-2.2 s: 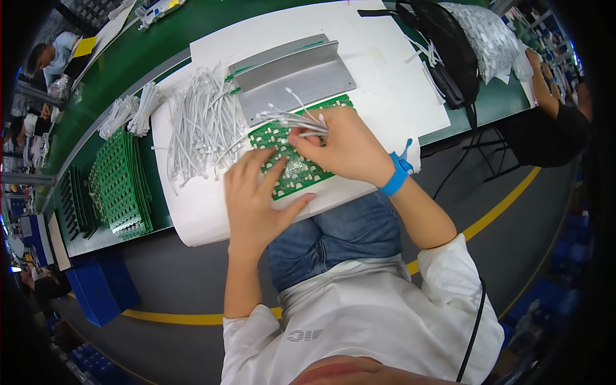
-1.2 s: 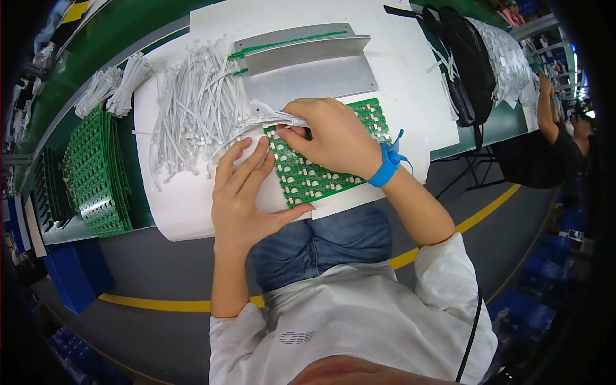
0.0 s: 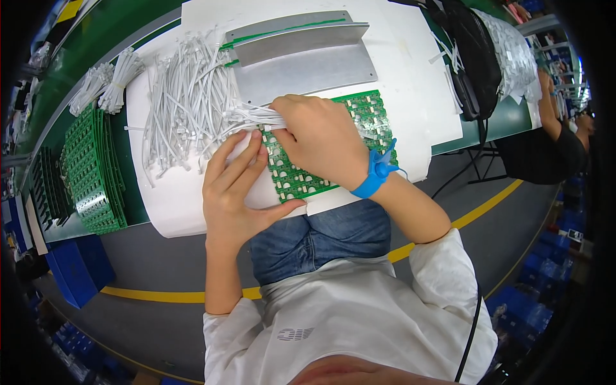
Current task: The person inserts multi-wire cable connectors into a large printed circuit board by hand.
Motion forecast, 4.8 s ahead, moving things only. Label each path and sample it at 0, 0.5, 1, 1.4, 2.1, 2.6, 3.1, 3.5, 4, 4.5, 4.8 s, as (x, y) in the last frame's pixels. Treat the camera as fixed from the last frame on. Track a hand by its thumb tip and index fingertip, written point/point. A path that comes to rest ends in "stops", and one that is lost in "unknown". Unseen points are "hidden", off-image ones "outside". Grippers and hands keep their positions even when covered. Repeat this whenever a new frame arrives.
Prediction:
bunch of white connector cables: (268, 118) (276, 100) (316, 119) (307, 125) (292, 151) (298, 109) (284, 116) (286, 115) (285, 116) (272, 124) (284, 106)
left hand: (292, 198)/(267, 150) (292, 191)/(267, 148) (291, 191)/(266, 145) (258, 167)/(242, 135) (256, 170)/(254, 162) (288, 188)/(272, 156) (292, 194)/(273, 160) (291, 192)/(272, 160) (288, 192)/(270, 161) stops
right hand: (273, 126)/(282, 118) (284, 112)/(285, 98) (296, 137)/(293, 132) (289, 145)/(293, 142) (284, 162)/(288, 152) (291, 122)/(305, 125) (285, 127)/(296, 124) (284, 127)/(297, 127) (282, 128)/(296, 124) (280, 132)/(287, 125) (284, 119)/(294, 103)

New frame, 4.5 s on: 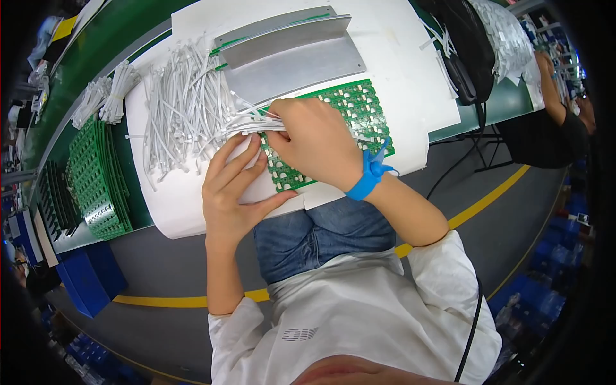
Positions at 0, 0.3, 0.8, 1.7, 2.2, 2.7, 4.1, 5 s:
green printed circuit board: (323, 135) (322, 135) (333, 140) (321, 131) (329, 128) stops
bunch of white connector cables: (265, 123) (274, 104) (324, 67) (398, 64) (314, 128) (286, 116) (274, 115) (269, 118)
left hand: (284, 190)/(266, 157) (283, 186)/(266, 156) (285, 184)/(266, 155) (292, 182)/(278, 153) (275, 169)/(265, 150) (295, 181)/(272, 148) stops
right hand: (273, 130)/(280, 123) (275, 117)/(283, 101) (314, 68)/(310, 50) (356, 118)/(332, 83) (288, 151)/(292, 146) (286, 130)/(291, 123) (284, 125)/(290, 118) (280, 132)/(289, 128)

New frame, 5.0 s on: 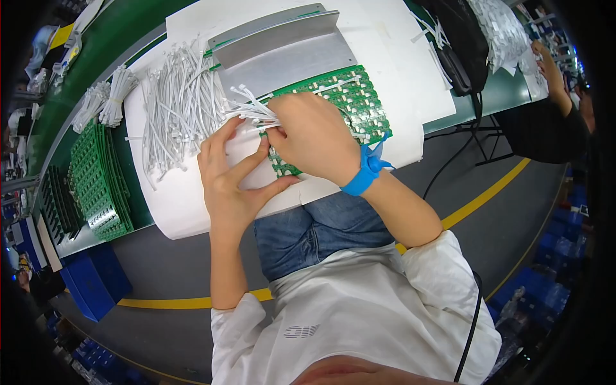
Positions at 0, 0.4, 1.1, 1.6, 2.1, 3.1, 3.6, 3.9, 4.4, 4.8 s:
bunch of white connector cables: (263, 116) (269, 103) (296, 132) (287, 140) (283, 145) (288, 116) (289, 138) (296, 123) (285, 123) (271, 127)
left hand: (287, 179)/(267, 144) (288, 177)/(265, 144) (251, 158)/(242, 141) (231, 157)/(226, 144) (254, 169)/(247, 158) (287, 176)/(266, 150) (256, 168)/(249, 161) (285, 192)/(273, 172) (288, 181)/(262, 146) (289, 179)/(262, 149)
right hand: (274, 130)/(284, 125) (280, 112)/(280, 105) (280, 150)/(286, 146) (265, 156)/(271, 153) (267, 166)/(269, 156) (278, 138)/(286, 130) (257, 161)/(260, 154) (271, 138)/(281, 138) (283, 137)/(292, 138) (276, 135)/(286, 132)

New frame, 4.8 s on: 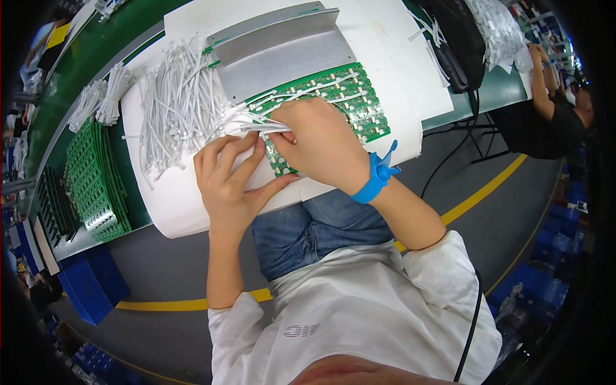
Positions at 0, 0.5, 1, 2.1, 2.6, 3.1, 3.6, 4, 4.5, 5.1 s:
green printed circuit board: (319, 118) (319, 118) (319, 119) (318, 122) (326, 122) (326, 122) (325, 120) (325, 118) stops
bunch of white connector cables: (269, 124) (271, 124) (263, 124) (312, 58) (275, 107) (301, 136) (278, 125) (284, 119) (298, 116) (293, 124)
left hand: (287, 177)/(261, 146) (286, 176)/(261, 145) (283, 174)/(260, 147) (284, 173)/(260, 143) (285, 170)/(264, 146) (272, 171)/(265, 162) (281, 177)/(265, 158) (288, 175)/(272, 158) (300, 174)/(282, 156) (295, 175)/(282, 155)
right hand: (275, 132)/(284, 129) (278, 135)/(282, 126) (277, 135)/(278, 123) (294, 72)/(321, 84) (265, 115)/(294, 154) (285, 163)/(288, 151) (282, 142)/(297, 145) (288, 135)/(302, 138) (296, 135)/(311, 145) (295, 139)/(309, 143)

